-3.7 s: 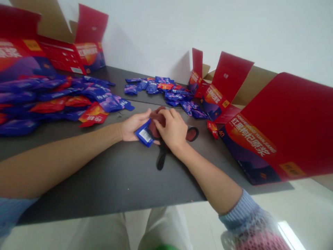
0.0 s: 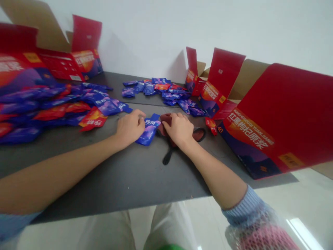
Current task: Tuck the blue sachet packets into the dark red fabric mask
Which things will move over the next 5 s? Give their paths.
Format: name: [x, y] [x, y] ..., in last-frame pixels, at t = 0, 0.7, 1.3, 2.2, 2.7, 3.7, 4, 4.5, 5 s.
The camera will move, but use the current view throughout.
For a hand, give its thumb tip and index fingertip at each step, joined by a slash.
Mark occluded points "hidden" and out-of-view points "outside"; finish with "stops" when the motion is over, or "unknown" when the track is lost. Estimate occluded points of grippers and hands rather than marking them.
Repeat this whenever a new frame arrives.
dark red cloth with black trim: [168, 128] [147, 139] [165, 123] [158, 129] [154, 124] [180, 125] [174, 117] [155, 135] [155, 135]
blue sachet packet: [149, 130] [136, 139] [140, 137] [142, 134] [142, 136] [139, 137] [148, 132] [139, 131] [139, 130]
left hand: [143, 119]/[144, 116] [147, 163]/[148, 164] [154, 159]/[150, 149] [160, 160]/[153, 155] [160, 158]/[152, 151] [133, 133]/[150, 129] [139, 134]/[146, 124] [146, 137]/[150, 120] [147, 138]/[151, 124]
right hand: [166, 121]/[171, 119] [138, 146]/[139, 132] [160, 121]/[164, 113] [150, 128]/[155, 121] [147, 126]/[154, 119] [174, 121]/[182, 116] [170, 113]/[176, 110] [152, 138]/[145, 124] [153, 139]/[143, 127]

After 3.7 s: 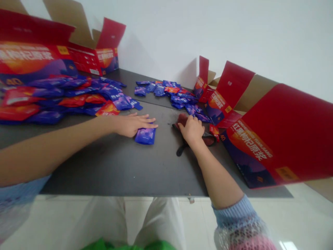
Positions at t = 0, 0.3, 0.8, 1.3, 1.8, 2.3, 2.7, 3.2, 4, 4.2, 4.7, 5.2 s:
dark red cloth with black trim: [185, 128] [181, 120] [161, 134] [161, 134] [181, 140] [172, 137] [180, 147] [172, 139] [172, 138] [172, 140] [170, 139] [173, 132]
blue sachet packet: [146, 133] [155, 130] [147, 128] [147, 127] [158, 129] [152, 129] [155, 127] [151, 129] stops
left hand: [141, 129]/[157, 127] [147, 131]/[154, 123] [152, 135]/[158, 119] [153, 136]/[158, 123] [154, 136]/[159, 123] [153, 136]/[159, 123] [152, 132]/[159, 122] [151, 134]/[157, 122] [149, 135]/[156, 121] stops
right hand: [180, 124]/[188, 120] [178, 116]/[184, 114] [159, 136]/[154, 122] [159, 137]/[152, 124] [172, 135]/[173, 130] [161, 131]/[156, 129] [170, 138]/[165, 139] [163, 137]/[159, 128] [168, 128]/[161, 124] [159, 133]/[155, 129] [157, 136]/[156, 124] [161, 127]/[161, 120]

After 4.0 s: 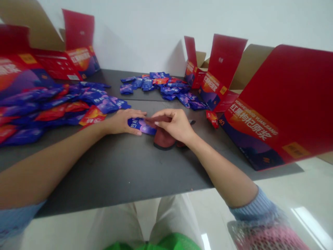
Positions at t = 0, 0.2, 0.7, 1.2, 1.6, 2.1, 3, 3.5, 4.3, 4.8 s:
dark red cloth with black trim: [166, 134] [166, 136] [165, 135] [168, 127] [163, 135] [167, 143] [155, 128] [157, 122] [152, 131] [171, 110]
left hand: [142, 135]/[148, 118] [142, 135]/[149, 118] [143, 135]/[147, 119] [141, 134]/[146, 119] [141, 135]/[145, 118] [141, 134]/[143, 118] [143, 134]/[150, 119] [148, 131]/[153, 119] [146, 130]/[144, 133] [143, 124]/[143, 125]
right hand: [159, 124]/[151, 121] [152, 131]/[146, 127] [151, 134]/[147, 122] [153, 124]/[153, 116] [145, 137]/[142, 122] [139, 148]/[141, 129] [143, 124]/[154, 107] [154, 115]/[161, 107] [142, 128]/[152, 115] [167, 102]/[174, 100]

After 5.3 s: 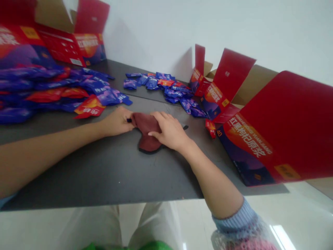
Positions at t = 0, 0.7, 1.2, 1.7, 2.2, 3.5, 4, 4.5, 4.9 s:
dark red cloth with black trim: [150, 131] [151, 132] [178, 113] [151, 129] [152, 127] [166, 116] [156, 119] [168, 116] [161, 128]
blue sachet packet: [141, 123] [135, 123] [139, 114] [137, 120] hidden [153, 125] [152, 129] [162, 134] [159, 138]
right hand: [148, 137]/[149, 119] [144, 126]/[156, 123] [181, 105]/[185, 101] [150, 128]/[158, 114] [156, 119]/[163, 116] [170, 116]/[163, 109] [160, 119]/[156, 111] [171, 118]/[168, 108] [161, 129]/[154, 126]

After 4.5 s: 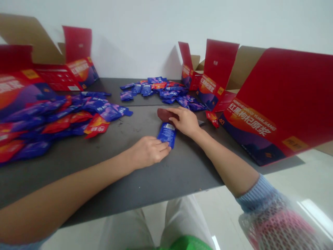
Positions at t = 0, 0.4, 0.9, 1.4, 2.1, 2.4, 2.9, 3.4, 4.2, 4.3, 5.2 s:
dark red cloth with black trim: [169, 116] [165, 129] [163, 132] [180, 130] [162, 125] [158, 133] [186, 119] [158, 130] [178, 123] [177, 122] [162, 128]
blue sachet packet: [167, 135] [165, 139] [156, 137] [160, 134] [151, 130] [154, 124] [158, 128] [153, 128] [157, 127] [157, 127] [148, 129]
left hand: [166, 150]/[169, 150] [163, 143]/[166, 141] [145, 128]/[146, 132] [144, 127]/[147, 126] [145, 124]/[140, 130] [143, 124]/[140, 130] [146, 124]/[141, 131] [144, 126]/[143, 131] [146, 125]/[142, 131] [146, 125]/[142, 131] [143, 123]/[140, 129]
right hand: [171, 118]/[166, 109] [165, 130]/[157, 129] [164, 138]/[154, 134] [177, 136]/[167, 129] [161, 127]/[156, 117] [157, 138]/[146, 132] [182, 122]/[178, 115] [155, 134]/[148, 126] [174, 122]/[176, 122] [173, 123]/[175, 122] [159, 135]/[150, 128]

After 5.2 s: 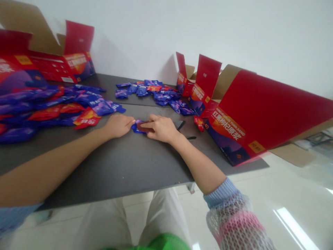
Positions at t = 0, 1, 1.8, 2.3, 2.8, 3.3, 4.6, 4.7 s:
dark red cloth with black trim: [152, 127] [163, 122] [155, 132] [178, 122] [177, 121] [176, 121] [177, 132] [168, 129]
blue sachet packet: [139, 127] [146, 126] [145, 125] [144, 126] [61, 64] hidden [73, 93] [73, 93]
blue sachet packet: [122, 94] [122, 94] [122, 94] [122, 94] [122, 94] [122, 94] [118, 83] [120, 87]
left hand: [135, 121]/[131, 126] [137, 125]/[136, 130] [141, 125]/[138, 131] [134, 117]/[127, 126] [44, 56]/[51, 66] unknown
right hand: [149, 132]/[141, 126] [160, 126]/[159, 121] [153, 137]/[147, 133] [175, 124]/[177, 121] [173, 124]/[176, 120] [173, 124]/[176, 120] [164, 126]/[161, 125] [161, 127]/[160, 124]

